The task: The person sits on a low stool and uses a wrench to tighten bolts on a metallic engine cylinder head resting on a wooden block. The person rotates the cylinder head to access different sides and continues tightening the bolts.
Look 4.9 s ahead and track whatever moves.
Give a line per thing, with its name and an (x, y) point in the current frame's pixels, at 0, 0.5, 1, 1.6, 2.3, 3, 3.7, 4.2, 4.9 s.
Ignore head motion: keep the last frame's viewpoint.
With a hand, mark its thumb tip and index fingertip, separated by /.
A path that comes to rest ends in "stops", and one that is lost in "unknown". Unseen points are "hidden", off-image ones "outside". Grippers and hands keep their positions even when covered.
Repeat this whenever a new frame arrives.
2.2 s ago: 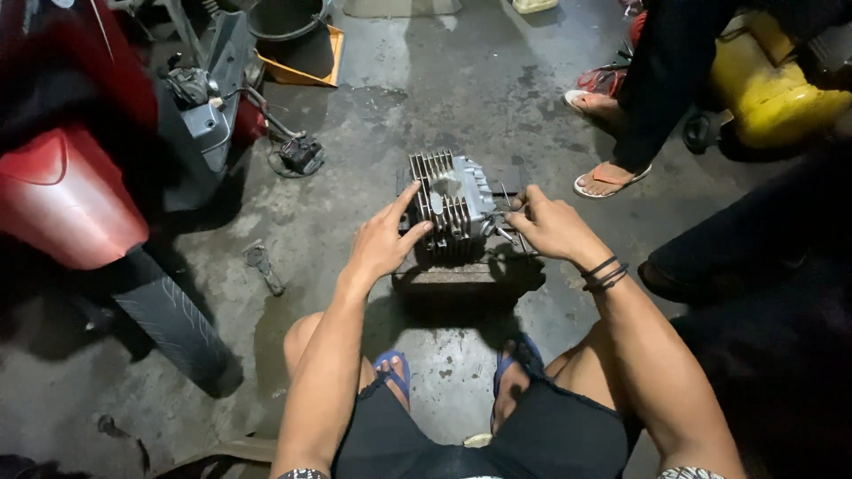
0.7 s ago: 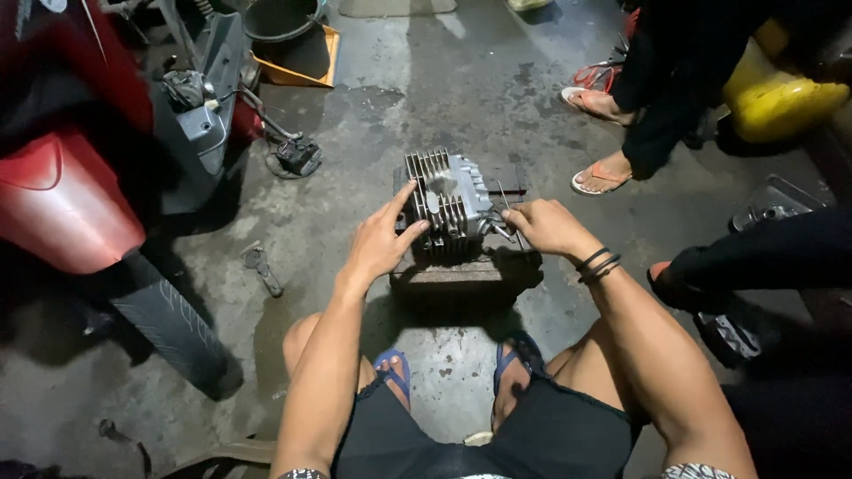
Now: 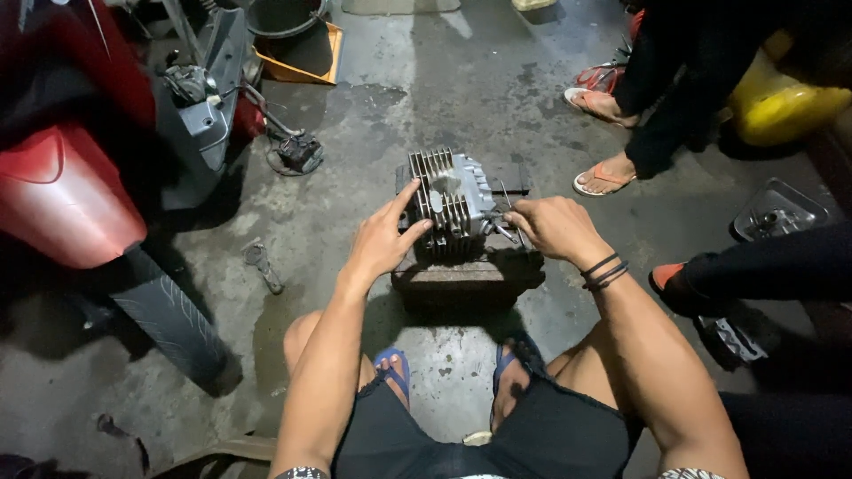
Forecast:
slim metal wrench: (497, 216) (496, 211) (497, 216) (504, 207) (504, 207) (503, 208) (505, 192) (499, 197) (507, 192)
right hand: (510, 216)/(527, 225) (507, 214)/(519, 221) (511, 217)/(521, 224) (513, 212)/(518, 209) (513, 208)/(523, 210) (512, 213)/(521, 212) (514, 187)/(518, 183) (507, 193)/(514, 189) (518, 192)/(526, 193)

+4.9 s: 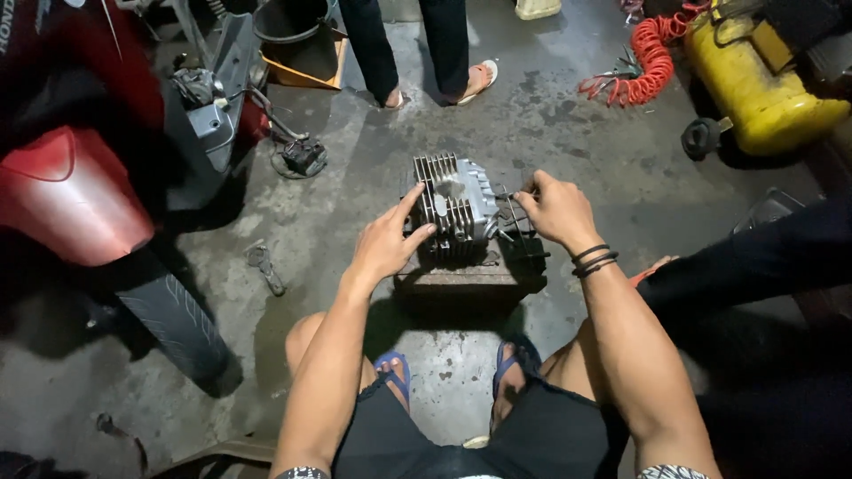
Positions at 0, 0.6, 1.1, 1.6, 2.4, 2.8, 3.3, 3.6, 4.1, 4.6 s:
right hand: (520, 197)/(528, 198) (524, 194)/(530, 193) (523, 195)/(531, 198) (528, 194)/(532, 193) (511, 202)/(516, 196) (513, 201)/(517, 196) (520, 194)/(526, 189) (526, 191)/(533, 186) (528, 185)/(527, 181) (528, 185)/(526, 178)

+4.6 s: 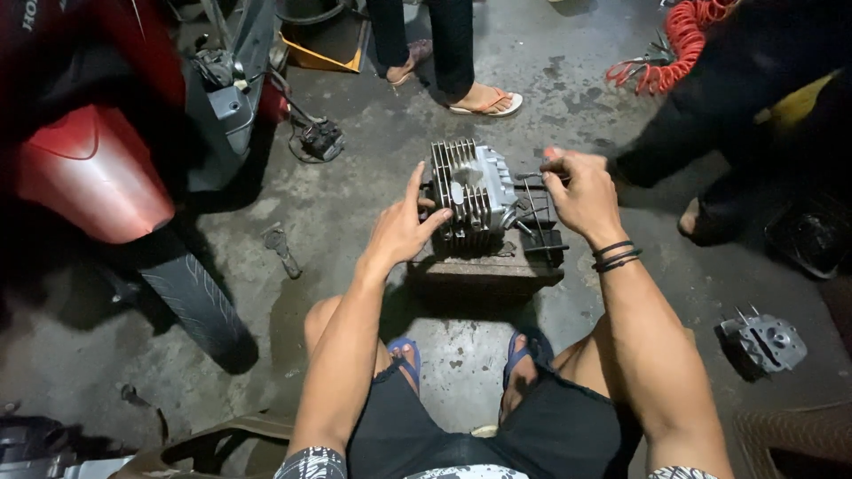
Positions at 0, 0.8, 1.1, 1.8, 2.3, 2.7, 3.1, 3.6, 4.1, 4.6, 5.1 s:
slim metal wrench: (534, 174) (530, 202) (533, 205) (539, 188) (531, 203) (533, 209) (523, 211) (529, 203) (529, 198) (518, 206) (514, 207)
right hand: (549, 174)/(547, 167) (544, 199)/(538, 194) (547, 205)/(543, 200) (554, 187)/(558, 184) (541, 197)/(542, 194) (548, 205)/(548, 202) (533, 209)/(531, 204) (542, 201)/(544, 198) (544, 192)/(546, 193) (529, 199)/(531, 197) (525, 203)/(527, 201)

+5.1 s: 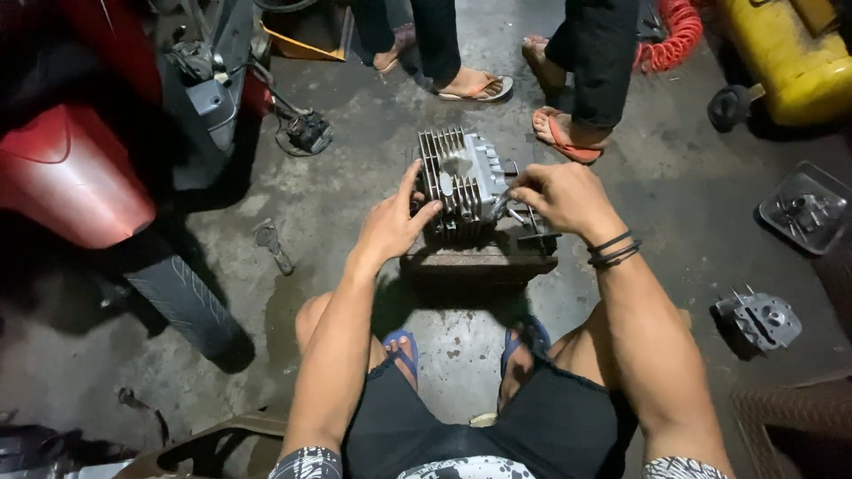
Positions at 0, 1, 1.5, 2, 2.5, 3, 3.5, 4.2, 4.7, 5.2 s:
finned metal engine cylinder head: (461, 184) (457, 184) (459, 184) (459, 185) (457, 182) (447, 161) (448, 117) stops
slim metal wrench: (505, 196) (508, 186) (504, 192) (521, 177) (535, 159) (523, 166) (510, 245) (531, 221) (535, 190) (577, 166)
left hand: (440, 205)/(418, 164) (438, 206)/(416, 164) (438, 205)/(417, 163) (439, 203)/(418, 162) (440, 209)/(417, 157) (445, 205)/(429, 155) (430, 229)/(414, 201) (386, 259)/(373, 218) (403, 222)/(388, 195) (399, 220)/(387, 191)
right hand: (515, 192)/(518, 189) (520, 182)/(525, 177) (513, 186)/(516, 183) (539, 169)/(545, 163) (555, 159)/(554, 147) (537, 170)/(539, 160) (528, 247)/(522, 243) (546, 232)/(550, 236) (548, 198)/(554, 202) (590, 175)/(594, 163)

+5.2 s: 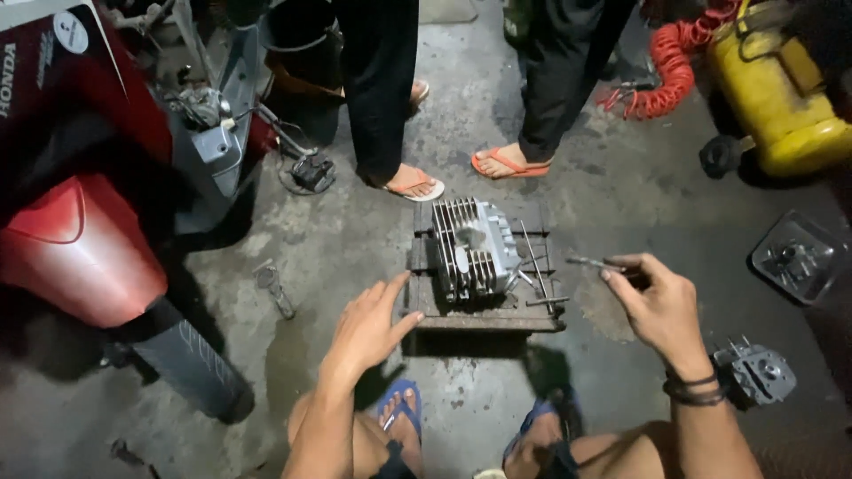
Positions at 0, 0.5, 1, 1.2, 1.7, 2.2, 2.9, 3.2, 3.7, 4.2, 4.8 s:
finned metal engine cylinder head: (474, 250) (474, 250) (481, 248) (479, 249) (481, 247) (490, 255) (504, 272) (510, 275) (505, 277) (498, 277) (496, 275)
slim metal wrench: (595, 263) (559, 251) (537, 246) (533, 246) (534, 246) (540, 248) (520, 259) (515, 269) (498, 276) stops
left hand: (420, 313)/(405, 276) (419, 312)/(408, 276) (458, 291)/(452, 257) (481, 290)/(476, 253) (491, 283)/(475, 247) (493, 309)/(490, 269) (502, 323)/(501, 299) stops
right hand: (608, 275)/(612, 263) (579, 259)/(574, 247) (551, 251)/(544, 239) (548, 251)/(544, 239) (548, 249)/(543, 239) (551, 251)/(545, 240) (532, 263)/(528, 251) (524, 277)/(517, 265) (501, 283)/(500, 276) stops

